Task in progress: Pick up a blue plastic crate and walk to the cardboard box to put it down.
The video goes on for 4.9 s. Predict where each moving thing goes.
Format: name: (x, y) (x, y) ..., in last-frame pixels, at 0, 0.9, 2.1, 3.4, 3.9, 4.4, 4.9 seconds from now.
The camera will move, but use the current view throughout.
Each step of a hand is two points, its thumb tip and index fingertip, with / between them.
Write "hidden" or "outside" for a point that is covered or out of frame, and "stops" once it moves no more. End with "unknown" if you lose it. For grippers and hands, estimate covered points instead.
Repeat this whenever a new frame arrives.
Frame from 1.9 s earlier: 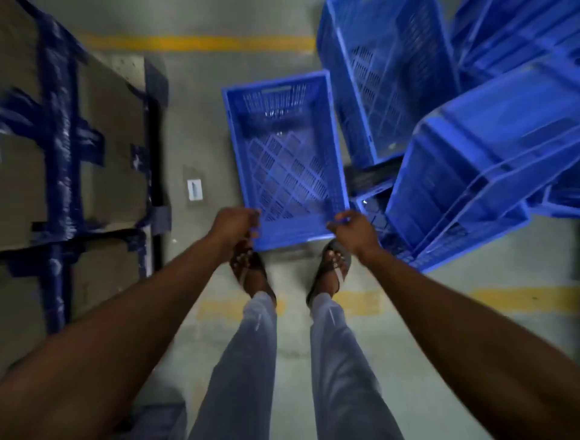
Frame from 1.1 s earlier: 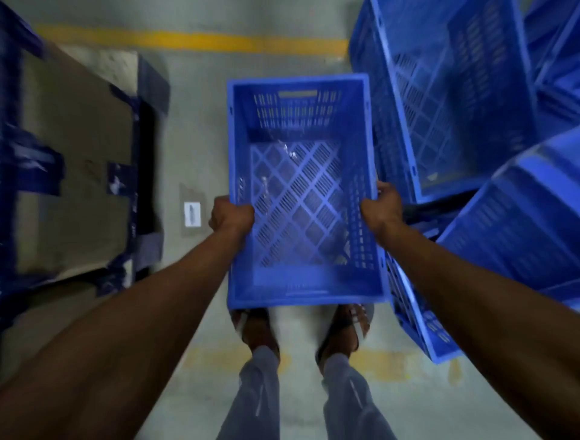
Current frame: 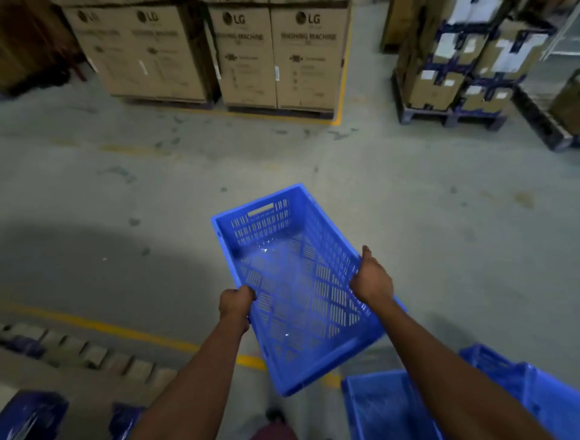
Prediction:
blue plastic crate with lattice bottom: (297, 289) (245, 131) (260, 97) (266, 120) (269, 114) stops
left hand: (256, 298)/(250, 303) (219, 129)/(216, 138) (249, 108)/(248, 106) (252, 121)/(243, 116) (256, 116)/(245, 114) stops
right hand: (355, 279)/(364, 253) (280, 118)/(280, 113) (276, 89)/(276, 90) (277, 129)/(287, 129) (285, 117)/(291, 119) (287, 117)/(292, 120) (287, 122)/(296, 121)

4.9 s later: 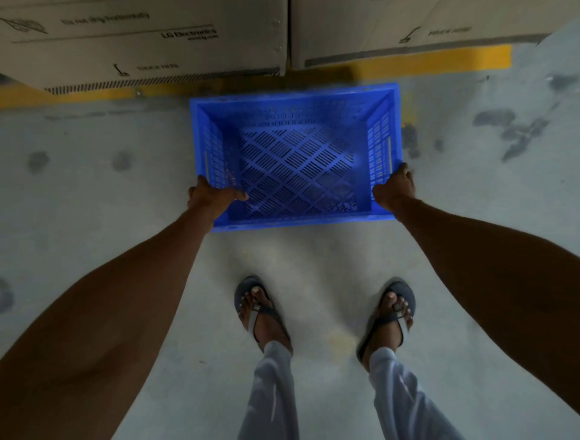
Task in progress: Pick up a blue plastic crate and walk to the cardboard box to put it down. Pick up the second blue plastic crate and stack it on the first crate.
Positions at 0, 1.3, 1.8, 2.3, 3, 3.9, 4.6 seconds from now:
blue plastic crate with lattice bottom: (297, 158) (300, 174) (302, 178) (302, 178) hidden hidden hidden
left hand: (249, 195)/(198, 176) (254, 218)/(205, 198) (217, 363)/(205, 312) unknown
right hand: (376, 188)/(408, 167) (368, 217)/(402, 184) (428, 426)/(398, 368) unknown

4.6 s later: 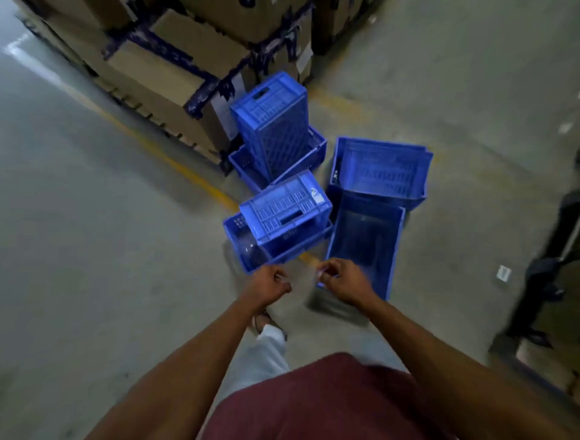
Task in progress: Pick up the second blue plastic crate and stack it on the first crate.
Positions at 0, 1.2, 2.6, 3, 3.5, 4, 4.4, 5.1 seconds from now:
blue plastic crate with lattice bottom: (285, 213) (267, 192) (255, 206) (249, 204) (252, 206) (246, 209) (241, 268) outside
left hand: (289, 290)/(286, 282) (269, 174)/(257, 178) (207, 196)/(195, 190) (225, 197)/(195, 180) (224, 192)/(201, 177) (196, 164)/(192, 156) (212, 205)/(220, 193) outside
right hand: (322, 277)/(319, 276) (291, 236)/(287, 241) (212, 225)/(219, 220) (284, 195)/(301, 190) (280, 194)/(296, 197) (264, 216)/(284, 231) (211, 330)/(238, 360) outside

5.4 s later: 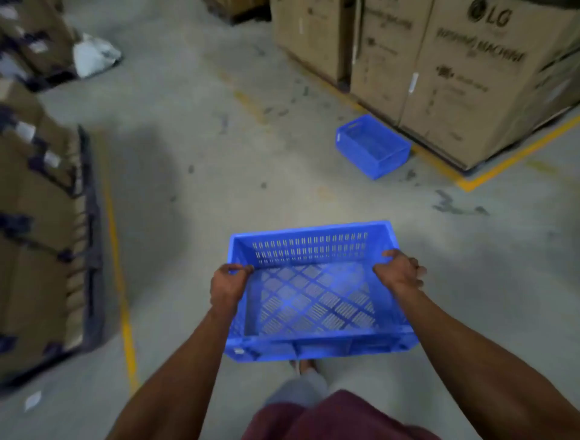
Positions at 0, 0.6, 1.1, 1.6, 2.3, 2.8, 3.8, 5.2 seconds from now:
blue plastic crate with lattice bottom: (317, 292) (320, 152) (333, 112) (356, 119) (368, 109) (371, 110) (378, 111) (378, 113)
left hand: (251, 265)/(244, 271) (284, 124)/(280, 132) (311, 89)/(308, 96) (341, 102)/(340, 105) (343, 110)/(345, 110) (342, 103)/(347, 105) (350, 103)/(355, 105) (350, 104)/(355, 98)
right hand: (380, 273)/(381, 260) (368, 156)/(371, 153) (365, 121)/(370, 125) (375, 127)/(380, 128) (358, 125)/(366, 130) (361, 130)/(365, 127) (372, 131)/(375, 127) (394, 129)/(405, 121)

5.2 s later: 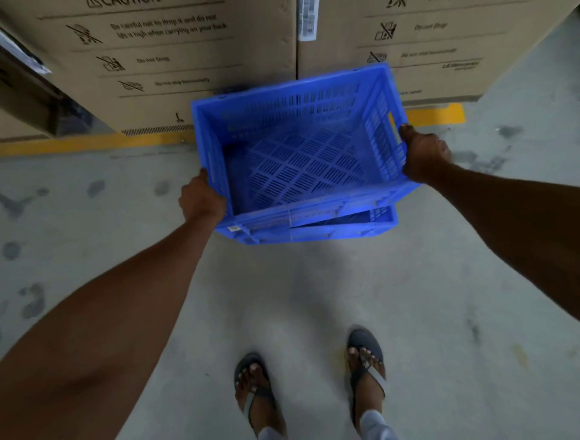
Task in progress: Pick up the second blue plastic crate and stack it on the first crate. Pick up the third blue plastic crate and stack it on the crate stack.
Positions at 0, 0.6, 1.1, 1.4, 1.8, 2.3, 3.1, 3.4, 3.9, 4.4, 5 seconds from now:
blue plastic crate with lattice bottom: (302, 152) (305, 165) (317, 160) (315, 165) (318, 162) (321, 157) (327, 157) (327, 157) (327, 157) (327, 157) hidden
left hand: (216, 197)/(202, 170) (271, 211)/(241, 194) (286, 223)/(287, 209) (278, 227)/(274, 200) (252, 258)/(242, 206) (246, 263)/(245, 210) (266, 305)/(260, 264) outside unknown
right hand: (407, 167)/(404, 126) (413, 197)/(404, 179) (387, 228)/(384, 190) (375, 239)/(378, 193) (386, 240)/(384, 187) (374, 251)/(384, 192) (385, 299)/(383, 272) outside unknown

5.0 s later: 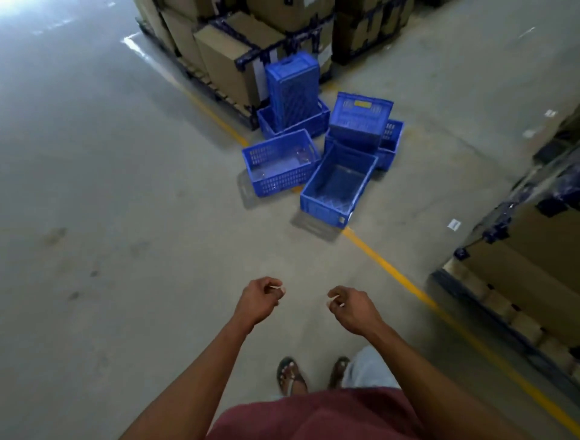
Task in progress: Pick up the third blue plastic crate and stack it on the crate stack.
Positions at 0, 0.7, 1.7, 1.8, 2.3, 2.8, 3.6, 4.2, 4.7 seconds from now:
blue plastic crate with solid bottom and broken rim: (359, 122) (359, 122) (360, 116) (358, 124) (349, 135) (333, 153) (322, 141) (335, 250) (302, 391)
left hand: (282, 292)/(282, 289) (360, 111)/(360, 111) (372, 85)/(372, 92) (371, 89)/(364, 105) (337, 121)/(337, 128) (316, 150)/(320, 150) (330, 142)/(329, 157) (397, 267)/(413, 296) outside
right hand: (329, 304)/(330, 300) (377, 119)/(375, 120) (381, 92)/(380, 95) (380, 97)/(381, 100) (377, 104)/(376, 107) (362, 118)/(365, 118) (348, 77)/(349, 78) (321, 149)/(310, 154) (245, 293)/(238, 300)

